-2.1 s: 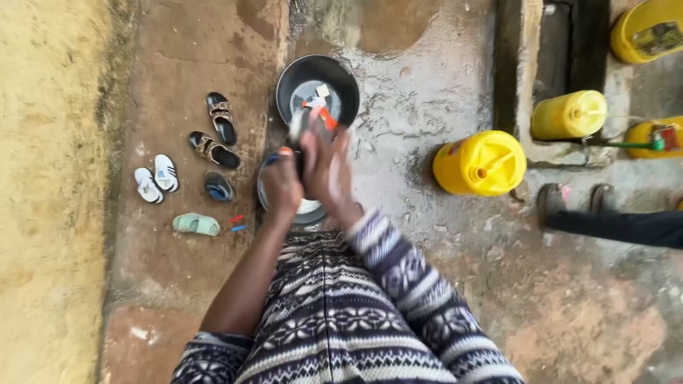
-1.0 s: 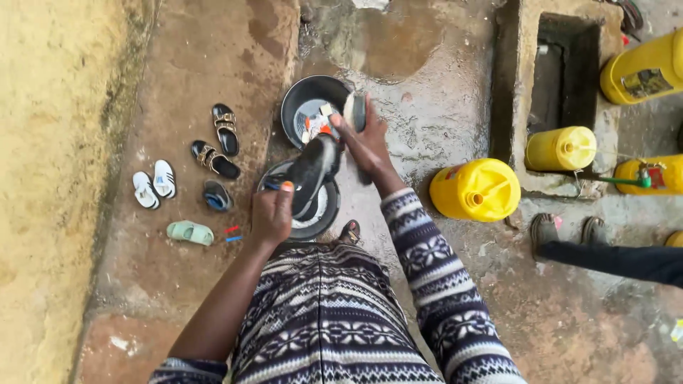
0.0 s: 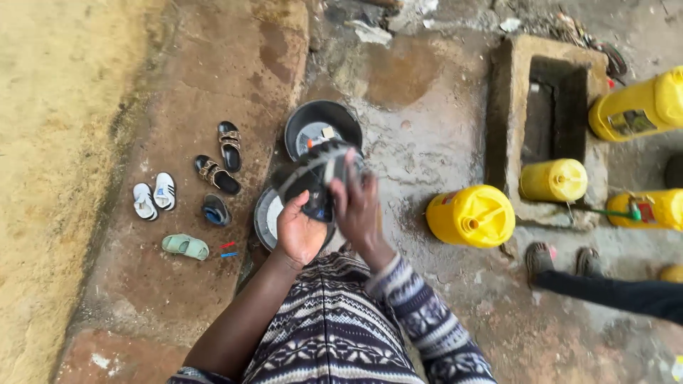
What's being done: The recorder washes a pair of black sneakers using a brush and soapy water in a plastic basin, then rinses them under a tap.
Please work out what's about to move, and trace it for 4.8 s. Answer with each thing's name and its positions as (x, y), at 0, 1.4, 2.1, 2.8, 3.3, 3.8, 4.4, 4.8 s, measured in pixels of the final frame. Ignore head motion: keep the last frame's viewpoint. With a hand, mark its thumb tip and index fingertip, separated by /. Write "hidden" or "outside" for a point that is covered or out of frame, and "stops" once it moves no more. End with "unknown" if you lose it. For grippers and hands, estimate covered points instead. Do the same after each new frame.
black sneaker with blue lining: (312, 179) (281, 165) (292, 168) (315, 248) (335, 236) (342, 255) (336, 254) (341, 249)
scrubbing brush with white bristles: (344, 171) (305, 148) (338, 213) (371, 253) (303, 162) stops
pinkish-white frayed rag: (324, 129) (324, 129) (324, 129) (324, 129) (347, 139) (359, 144) (341, 149) (355, 167)
left hand: (303, 192)/(318, 177) (275, 176)/(292, 166) (266, 181)/(285, 169) (301, 255)/(307, 250) (335, 239)/(335, 244) (341, 247)/(344, 256) (341, 263)/(340, 262) (339, 253)/(345, 260)
right hand: (334, 186)/(351, 154) (279, 179)/(286, 148) (323, 224)/(324, 200) (364, 240)/(372, 237) (324, 154)/(319, 155) (377, 162)/(377, 157) (380, 199)/(375, 198) (357, 198)/(360, 193)

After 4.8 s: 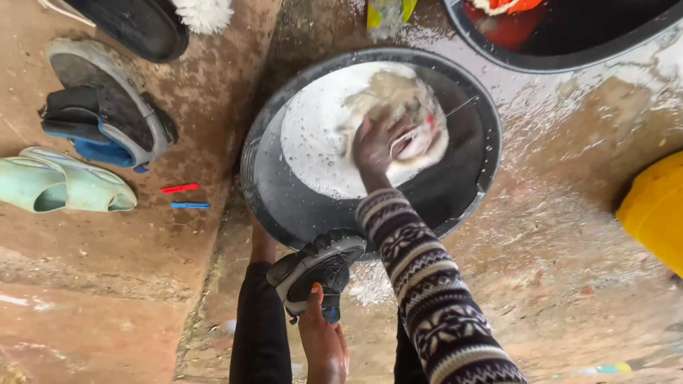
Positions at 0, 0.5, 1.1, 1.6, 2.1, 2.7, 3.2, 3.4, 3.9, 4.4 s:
black sneaker with blue lining: (317, 271) (309, 278) (280, 259) (290, 258) (298, 256) (305, 238) (325, 255) (313, 265) (315, 311) (307, 278)
pinkish-white frayed rag: (414, 130) (399, 156) hidden hidden outside outside outside outside outside hidden
left hand: (311, 291)/(323, 295) (307, 293)/(312, 297) (275, 281)/(279, 282) (284, 279)/(287, 271) (287, 281)/(287, 269) (296, 270)/(309, 262) (318, 279)/(321, 273) (312, 287)/(315, 278) (311, 275)/(316, 287) (296, 270)/(309, 283)
right hand: (362, 130)/(370, 116) (366, 158)/(391, 134) (413, 260)/(377, 250) (408, 243)/(392, 228) (403, 209)/(397, 212) (299, 285)/(286, 261) (375, 229)/(352, 220) (357, 301)/(341, 268) (334, 297)/(333, 268) (316, 277)/(307, 257)

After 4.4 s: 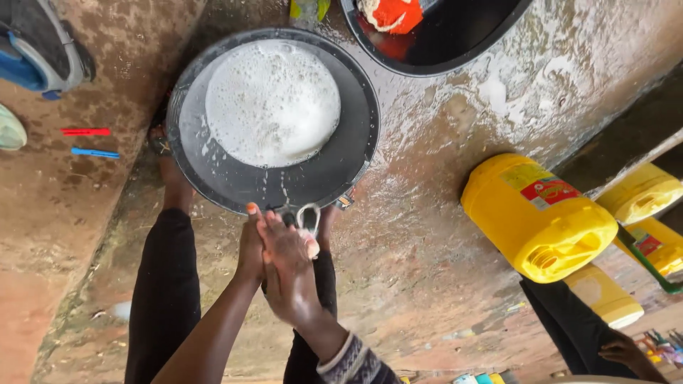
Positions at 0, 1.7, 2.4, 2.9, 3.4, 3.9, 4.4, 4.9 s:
black sneaker with blue lining: (283, 219) (416, 109) (409, 105) (410, 84) (372, 111) (357, 121) (369, 108) (351, 101)
pinkish-white frayed rag: (306, 233) hidden (312, 158) (362, 165) (336, 122) (335, 169) (351, 160) (327, 169)
left hand: (275, 209)/(283, 226) (306, 183)/(309, 168) (275, 172)/(288, 172) (274, 166)/(288, 159) (283, 182)/(294, 177) (294, 187)/(310, 187) (288, 175)/(311, 169) (279, 164)/(307, 154)
right hand: (298, 209)/(288, 192) (317, 148)/(329, 129) (307, 148)/(305, 150) (354, 168)/(371, 148) (337, 113)/(340, 105) (322, 166)/(355, 156) (343, 160)/(338, 159) (318, 197)/(313, 180)

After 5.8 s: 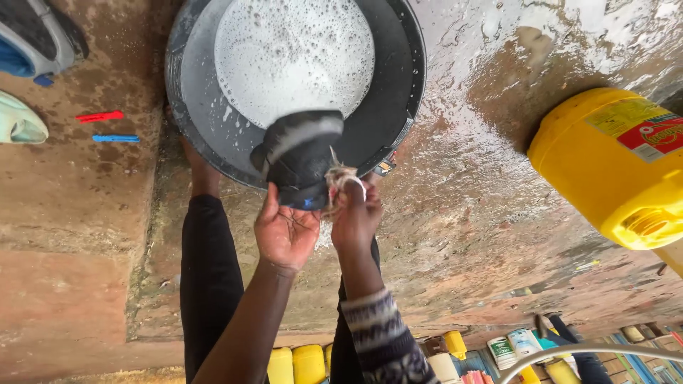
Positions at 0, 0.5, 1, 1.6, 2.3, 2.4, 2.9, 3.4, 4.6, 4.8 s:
black sneaker with blue lining: (300, 156) (271, 173) outside hidden hidden hidden hidden hidden hidden hidden
black sneaker with blue lining: (37, 38) (37, 38) (37, 38) (45, 48) outside hidden hidden hidden hidden hidden
pinkish-white frayed rag: (341, 183) (283, 201) outside hidden hidden hidden hidden hidden hidden hidden
left hand: (270, 184)/(295, 169) (240, 184)/(261, 180) outside (29, 110)/outside outside unknown
right hand: (343, 183)/(342, 182) (306, 163)/(296, 148) (119, 212)/(110, 185) (12, 134)/(53, 131) unknown

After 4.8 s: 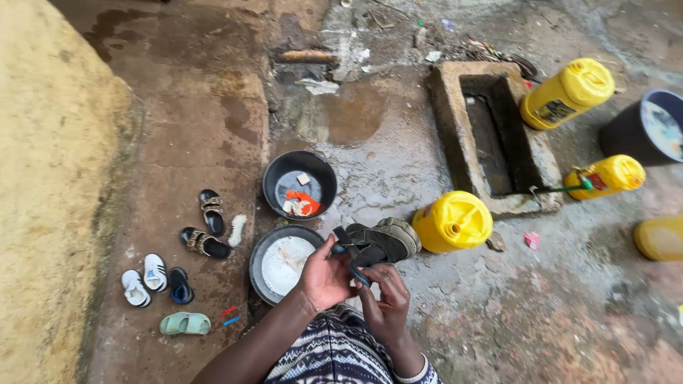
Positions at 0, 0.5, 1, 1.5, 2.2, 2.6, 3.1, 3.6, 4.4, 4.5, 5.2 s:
black sneaker with blue lining: (377, 244) (367, 239) (363, 241) (341, 250) (354, 259) (346, 260) (349, 243) (339, 246) (279, 310) (279, 307) (307, 275)
beige mesh scrubber: (298, 207) (298, 207) (298, 207) (298, 207) (298, 207) (298, 207) (298, 207) (298, 207) (298, 207) (298, 207) (336, 203)
left hand: (329, 239)/(355, 248) (330, 240)/(354, 239) (324, 245)/(342, 244) (331, 252)/(350, 254) (340, 256)/(358, 253) (332, 255)/(347, 252) (311, 246)/(337, 241) (317, 257)/(333, 245) (288, 323)/(288, 317) (285, 317)/(285, 313) (315, 283)/(313, 284)
right hand: (359, 283)/(363, 272) (357, 292)/(376, 255) (339, 285)/(353, 255) (354, 255)/(355, 238) (356, 238)/(358, 234) (361, 247)/(360, 243) (343, 278)/(341, 267) (358, 244)/(367, 224) (299, 278)/(296, 281) (306, 280)/(305, 284) (340, 203)/(337, 198)

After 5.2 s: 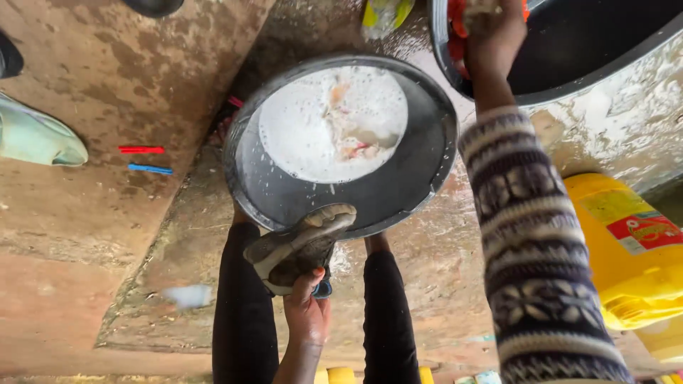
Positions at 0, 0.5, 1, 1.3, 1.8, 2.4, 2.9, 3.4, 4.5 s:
black sneaker with blue lining: (300, 249) (308, 241) (314, 226) (306, 220) (369, 249) hidden hidden hidden hidden
beige mesh scrubber: (480, 15) (478, 190) (323, 290) (300, 266) hidden hidden hidden hidden hidden
left hand: (315, 273)/(308, 256) (315, 264)/(310, 245) (307, 248)/(325, 230) (286, 239)/(298, 210) (294, 304)/(364, 245) unknown
right hand: (486, 19)/outside (492, 171)/(471, 165) (352, 201)/(354, 174) (344, 182)/(340, 174) (446, 363)/(510, 276) unknown

